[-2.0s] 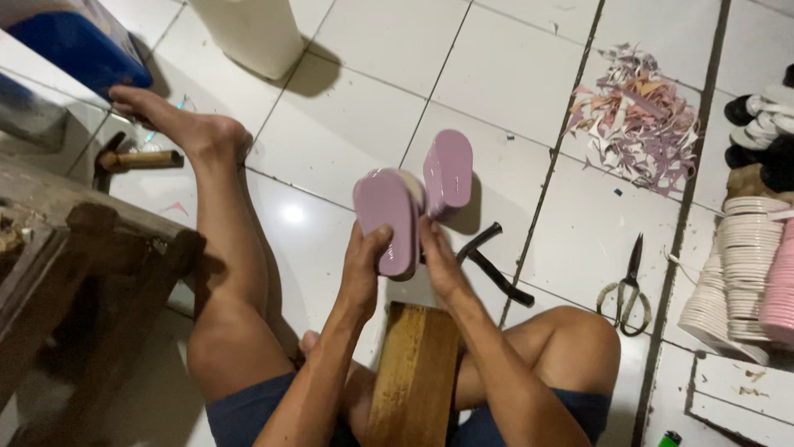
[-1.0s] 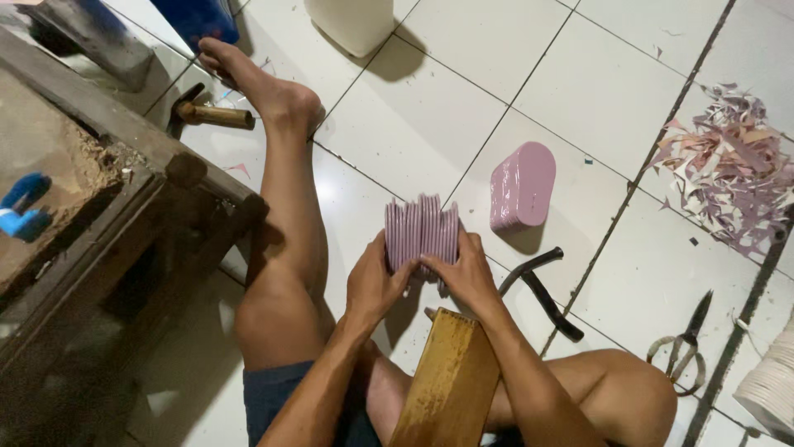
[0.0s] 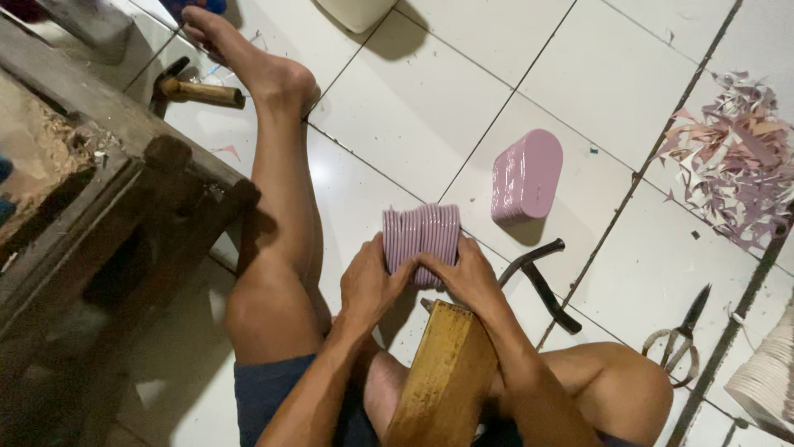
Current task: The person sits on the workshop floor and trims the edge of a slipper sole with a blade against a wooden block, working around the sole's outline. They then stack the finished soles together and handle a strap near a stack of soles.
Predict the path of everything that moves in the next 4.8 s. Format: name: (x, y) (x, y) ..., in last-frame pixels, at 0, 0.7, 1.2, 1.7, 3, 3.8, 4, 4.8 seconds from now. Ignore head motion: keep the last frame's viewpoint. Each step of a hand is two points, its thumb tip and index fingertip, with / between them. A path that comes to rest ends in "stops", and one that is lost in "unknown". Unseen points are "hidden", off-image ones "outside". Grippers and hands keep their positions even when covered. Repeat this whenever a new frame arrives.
stack of pink slipper soles: (422, 242) (420, 243) (421, 245) (429, 218) (422, 225) (419, 234) (418, 233) (413, 244)
left hand: (414, 259)/(382, 231) (412, 258)/(372, 231) (415, 249)/(378, 227) (416, 254)/(380, 208) (386, 218)/(380, 231) (404, 247)/(382, 239) (405, 249)/(376, 236) (414, 254)/(390, 241)
right hand: (420, 257)/(439, 238) (419, 254)/(443, 229) (416, 250)/(438, 226) (429, 251)/(456, 213) (429, 252)/(439, 229) (425, 243)/(438, 235) (424, 233)/(433, 230) (426, 243)/(445, 217)

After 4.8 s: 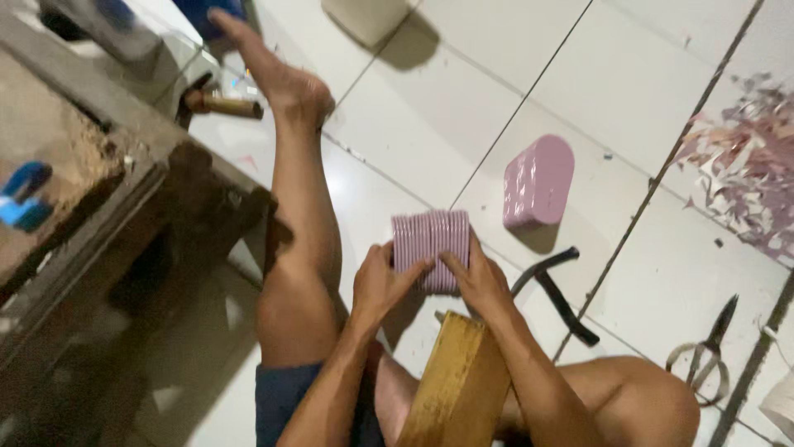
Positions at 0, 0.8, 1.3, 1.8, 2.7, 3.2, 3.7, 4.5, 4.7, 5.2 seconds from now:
stack of pink slipper soles: (431, 248) (443, 231) (441, 228) (444, 222) (432, 244) (434, 243) (477, 228) (561, 151) (558, 154) (552, 155)
left hand: (431, 257)/(407, 245) (437, 264)/(393, 225) (433, 261)/(392, 223) (428, 257)/(392, 224) (425, 259)/(401, 238) (425, 261)/(401, 253) (470, 224)/(480, 202) (586, 147)/(555, 135) (579, 150)/(546, 135) (575, 151)/(533, 135)
right hand: (444, 247)/(462, 221) (448, 250)/(468, 230) (445, 254)/(464, 231) (443, 248)/(461, 226) (442, 252)/(453, 250) (443, 253)/(455, 255) (522, 238)/(506, 218) (588, 170)/(559, 165) (586, 172)/(555, 165) (580, 174)/(555, 165)

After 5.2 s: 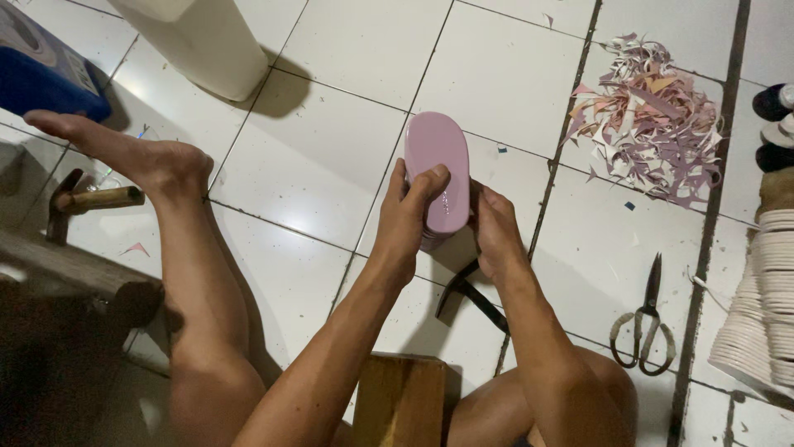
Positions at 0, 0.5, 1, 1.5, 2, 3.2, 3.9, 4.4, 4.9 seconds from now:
stack of pink slipper soles: (437, 173) (437, 174) (427, 174) (404, 212) (347, 266) (344, 261) (353, 267) (361, 257) (365, 259)
left hand: (437, 171)/(414, 158) (438, 176)/(405, 163) (430, 172)/(421, 157) (380, 222)/(400, 192) (314, 278)/(309, 271) (373, 275)/(297, 255) (349, 285)/(313, 263) (341, 289)/(324, 270) (353, 295)/(330, 269)
right hand: (473, 182)/(452, 177) (474, 195)/(457, 182) (469, 195)/(453, 181) (457, 208)/(443, 183) (366, 273)/(376, 239) (376, 282)/(380, 247) (366, 281)/(378, 263) (374, 277)/(388, 261) (372, 269)/(385, 254)

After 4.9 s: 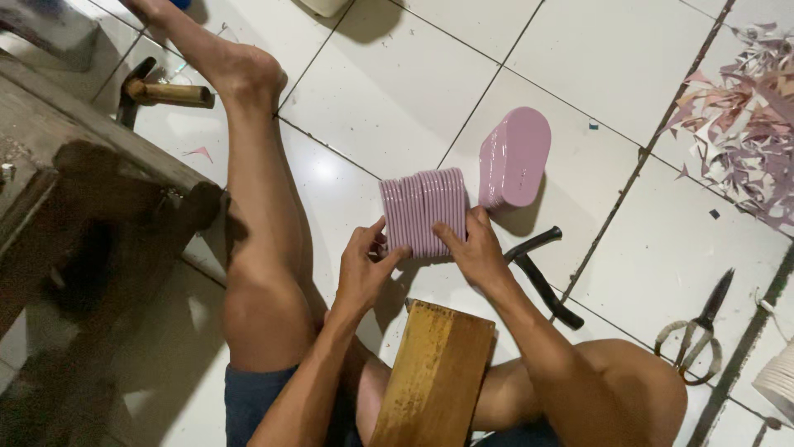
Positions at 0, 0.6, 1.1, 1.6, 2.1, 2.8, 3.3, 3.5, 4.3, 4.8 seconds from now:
stack of pink slipper soles: (424, 215) (422, 213) (416, 212) (407, 205) (412, 223) stops
left hand: (407, 249)/(385, 217) (404, 241)/(387, 215) (384, 231)/(409, 202) (363, 230)/(368, 213) (407, 214)/(362, 215) (396, 236)/(367, 219) (403, 242)/(370, 221) stops
right hand: (432, 226)/(444, 214) (428, 221)/(443, 199) (453, 216)/(437, 206) (425, 236)/(459, 191) (428, 251)/(454, 209) (423, 241)/(445, 205) (416, 242)/(431, 224) (412, 252)/(432, 223) stops

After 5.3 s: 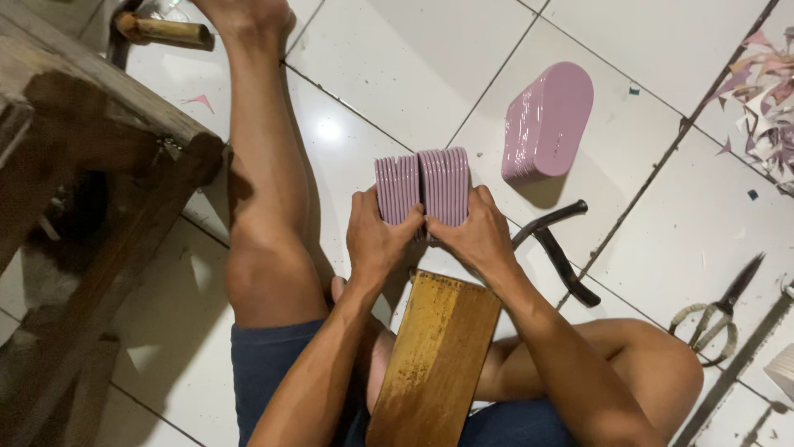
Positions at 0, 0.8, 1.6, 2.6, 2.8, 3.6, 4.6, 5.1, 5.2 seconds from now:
stack of pink slipper soles: (422, 191) (425, 193) (422, 192) (422, 193) (423, 195) (423, 194) (424, 204) (492, 169) (572, 105)
left hand: (420, 210)/(383, 189) (419, 209)/(382, 189) (417, 209)/(390, 187) (418, 210)/(393, 191) (420, 211)/(386, 186) (428, 219)/(376, 188) (427, 215)/(400, 192) (488, 181)/(495, 115) (575, 122)/(562, 66)
right hand: (430, 222)/(451, 193) (428, 221)/(455, 197) (419, 225)/(452, 175) (419, 224)/(451, 176) (421, 228)/(447, 180) (430, 202)/(453, 176) (432, 197)/(451, 168) (558, 156)/(530, 146) (619, 120)/(587, 106)

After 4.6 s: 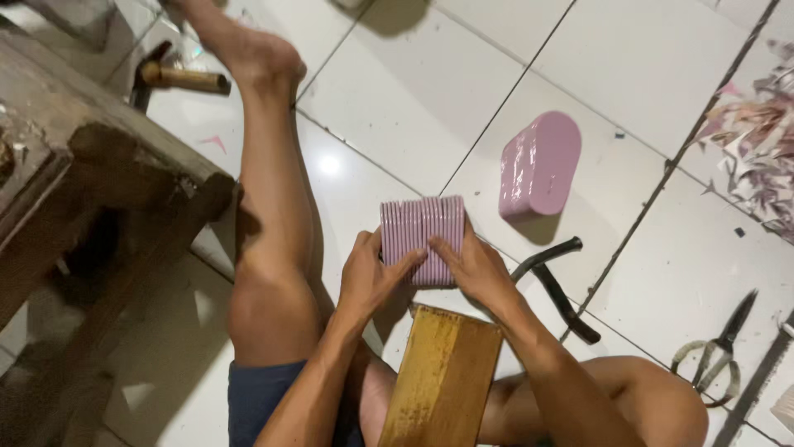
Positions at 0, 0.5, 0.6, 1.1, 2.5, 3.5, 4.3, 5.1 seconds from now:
stack of pink slipper soles: (423, 240) (488, 208) (562, 151) (567, 138) (588, 141) (574, 138) (571, 141) (582, 139)
left hand: (427, 250)/(400, 227) (485, 221)/(490, 159) (564, 167)/(551, 116) (578, 141)/(529, 116) (593, 138)/(517, 110) (585, 142)/(550, 127) (517, 166)/(524, 174) (496, 172)/(493, 163)
right hand: (431, 233)/(450, 205) (551, 197)/(524, 187) (607, 164)/(576, 151) (597, 156)/(561, 159) (636, 160)/(610, 140) (636, 158)/(576, 145) (628, 167)/(563, 150) (649, 168)/(585, 140)

